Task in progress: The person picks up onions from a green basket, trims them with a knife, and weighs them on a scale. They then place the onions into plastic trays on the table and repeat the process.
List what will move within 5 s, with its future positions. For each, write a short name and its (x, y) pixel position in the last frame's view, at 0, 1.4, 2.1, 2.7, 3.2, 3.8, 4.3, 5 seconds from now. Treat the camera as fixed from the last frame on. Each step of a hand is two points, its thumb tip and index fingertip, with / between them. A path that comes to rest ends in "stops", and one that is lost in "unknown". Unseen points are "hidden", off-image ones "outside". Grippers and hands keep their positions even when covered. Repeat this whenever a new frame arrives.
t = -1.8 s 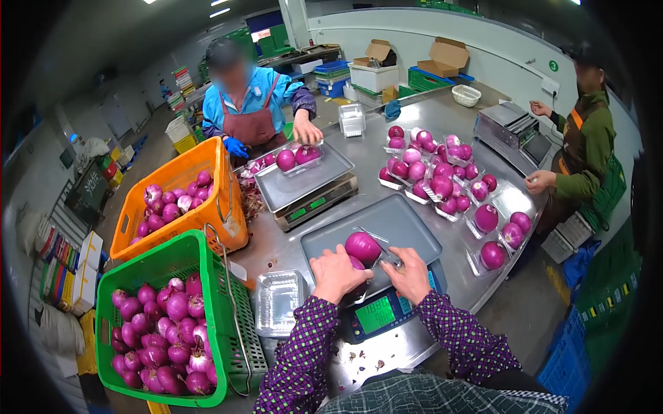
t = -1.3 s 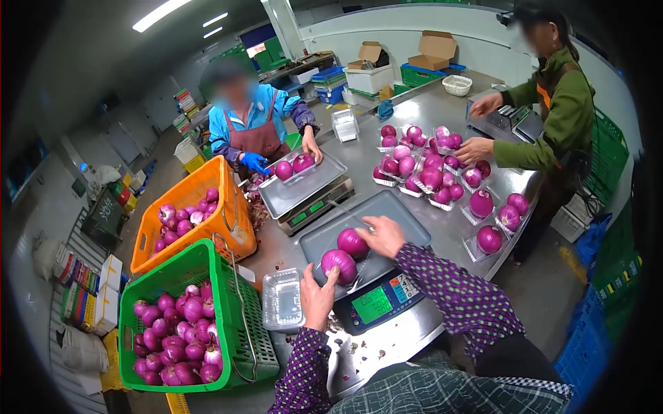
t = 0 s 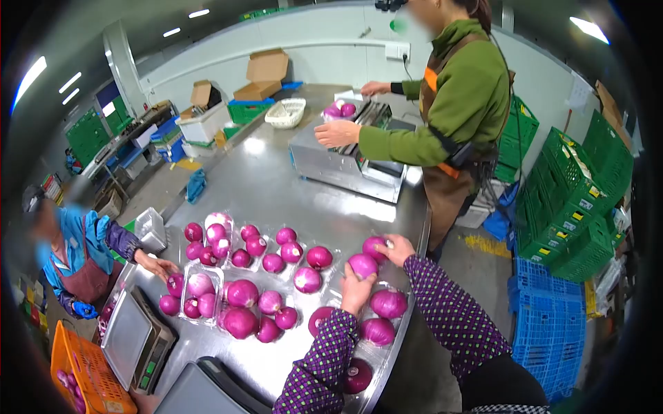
clear tray with two red onions: (369, 259) (356, 226) stops
clear tray with two red onions: (383, 318) (408, 233) (406, 227) stops
clear tray with one red onion: (357, 376) (395, 278) stops
clear tray with one red onion: (322, 322) (322, 322) (343, 308) (335, 323) (352, 283) (358, 257) stops
curved knife with wooden handle: hidden (435, 403) (440, 405) outside outside outside outside outside
left hand: (371, 274)/(347, 264) (408, 310)/(384, 292) (343, 316)/(322, 321) (333, 336)/(326, 334) (351, 297)/(345, 299) (320, 318)/(327, 317) outside outside
right hand: (375, 246)/(382, 236) outside/(427, 406) outside/(430, 407) outside outside outside outside outside

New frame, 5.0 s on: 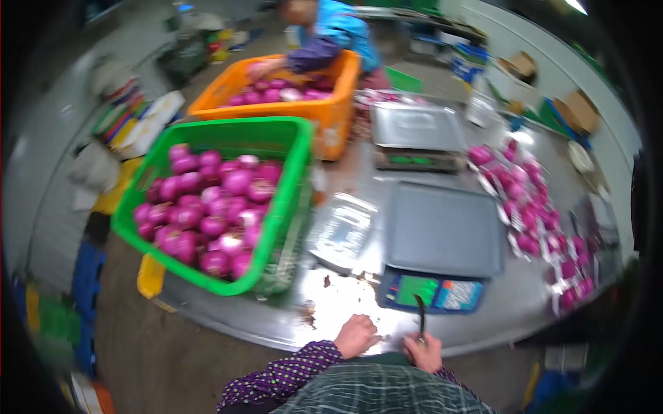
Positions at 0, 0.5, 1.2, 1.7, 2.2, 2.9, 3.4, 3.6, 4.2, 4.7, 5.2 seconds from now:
curved knife with wooden handle: (422, 326) (405, 326) (425, 315) (441, 305) (426, 343) (377, 322) (370, 330) (377, 332) (360, 273) (363, 304) (335, 325)
empty clear plastic tray: (343, 230) (343, 230) (360, 213) (374, 199) (424, 233) stops
red onion: hidden hidden hidden hidden hidden hidden hidden (252, 181) (315, 285) (306, 308) (292, 320)
left hand: (378, 338)/(374, 333) (330, 243)/(324, 232) unknown

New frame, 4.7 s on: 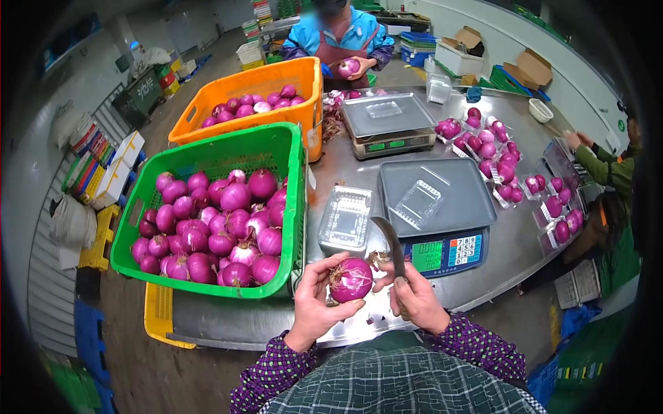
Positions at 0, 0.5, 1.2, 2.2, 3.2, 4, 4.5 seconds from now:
curved knife with wooden handle: (398, 263) (378, 292) (385, 285) (388, 278) (387, 274) (391, 269) (387, 291)
red onion: (350, 280) (337, 300) (341, 296) (346, 297) (346, 283) (349, 287) (338, 275)
left hand: (362, 302)/(343, 261) (317, 303)/(339, 276) (340, 300)/(342, 275) (342, 286)/(351, 279) (340, 277)/(338, 269) (347, 277)/(352, 272) (323, 264)/(335, 262)
right hand: (393, 281)/(381, 272) (385, 296)/(380, 293) (368, 296)/(389, 287) (366, 304)/(395, 279) (359, 294)/(390, 275) (370, 293)/(395, 269) (365, 317)/(389, 293)

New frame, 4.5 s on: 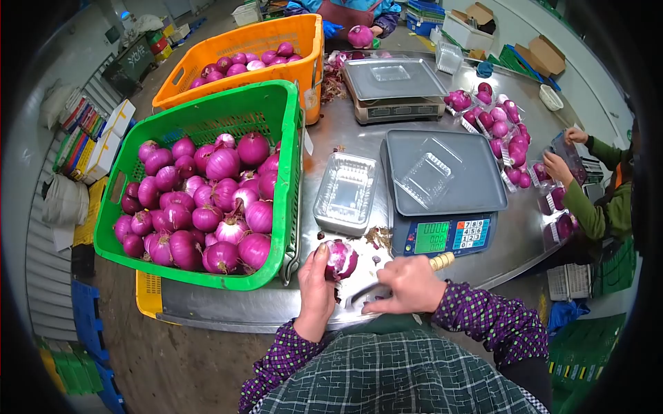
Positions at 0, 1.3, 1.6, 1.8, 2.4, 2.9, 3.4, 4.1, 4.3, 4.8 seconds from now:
curved knife with wooden handle: (392, 280) (382, 270) (401, 260) (402, 256) (401, 268) (399, 250) (396, 262) (401, 259) (402, 268) (405, 252)
red onion: (337, 260) (347, 258) (347, 271) (352, 284) (351, 277) (351, 261) (350, 259) (356, 268) (354, 266) (361, 269)
left hand: (321, 247)/(333, 244) (328, 256)/(340, 251) (323, 254)/(349, 252) (338, 264)/(355, 259) (344, 260)/(351, 255) (339, 252)/(347, 241) (341, 255)/(334, 242) (354, 258)/(352, 241) (339, 249)/(345, 243) (347, 258)/(366, 252)
right hand: (366, 310)/(394, 283) (364, 275)/(375, 281) (373, 293)/(401, 262) (376, 288)/(403, 257) (372, 290)/(405, 273) (370, 281)/(398, 248) (364, 284)/(399, 266) (372, 285)/(406, 263) (371, 300)/(405, 278) (380, 284)/(408, 254)

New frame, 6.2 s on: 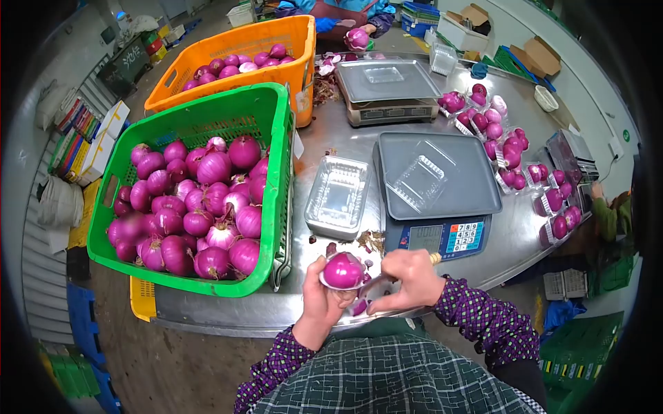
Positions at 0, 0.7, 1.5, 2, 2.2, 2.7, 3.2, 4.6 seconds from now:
curved knife with wooden handle: (396, 273) (392, 269) (399, 270) (402, 261) (402, 259) (399, 254) (402, 263) (408, 283)
red onion: (344, 272) (347, 268) (351, 276) (353, 288) (353, 289) (351, 286) (350, 278) (341, 272)
left hand: (315, 252)/(351, 251) (318, 256)/(353, 259) (324, 258)/(355, 258) (342, 277)/(368, 272) (343, 278)/(367, 273) (344, 272)/(363, 272) (330, 257)/(351, 261) (324, 252)/(350, 253)
right hand: (367, 303)/(395, 273) (360, 285)/(393, 272) (371, 300)/(398, 274) (376, 295)/(406, 262) (376, 295)/(406, 262) (374, 290)/(407, 258) (374, 297)/(407, 271) (376, 317)/(410, 292)

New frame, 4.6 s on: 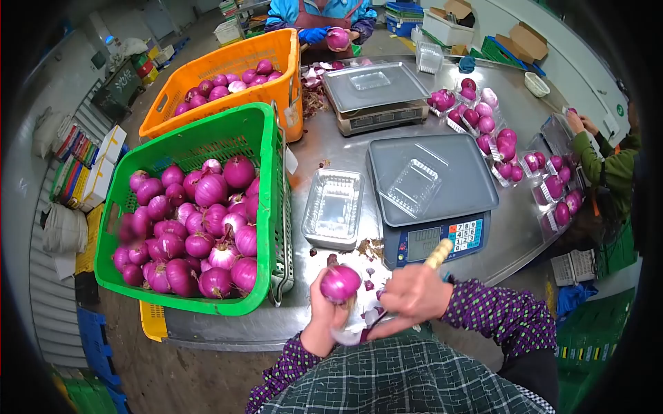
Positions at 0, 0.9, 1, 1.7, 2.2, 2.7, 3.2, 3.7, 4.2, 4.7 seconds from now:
curved knife with wooden handle: (404, 290) (415, 304) (415, 301) (391, 282) (388, 304) (383, 298) (380, 296) (377, 306) (376, 292) (448, 282)
red onion: (340, 284) (335, 270) (334, 269) (349, 288) (349, 293) (351, 295) (345, 300) (353, 312) (353, 307) (438, 287)
left hand: (321, 265)/(347, 264) (359, 285)/(351, 267) (348, 289)/(341, 270) (331, 288)/(346, 273) (323, 279)/(357, 275) (325, 281)/(360, 283) (340, 303)/(352, 282) (363, 319)/(364, 298) (365, 318)/(354, 290) (350, 316)/(349, 316)
right hand: (375, 325)/(407, 298) (415, 305)/(410, 310) (414, 303)/(408, 306) (392, 290)/(389, 288) (389, 305)/(389, 296) (385, 296)/(379, 287) (384, 296)/(380, 287) (383, 302)/(372, 290) (381, 307)/(378, 281) (432, 296)/(440, 277)

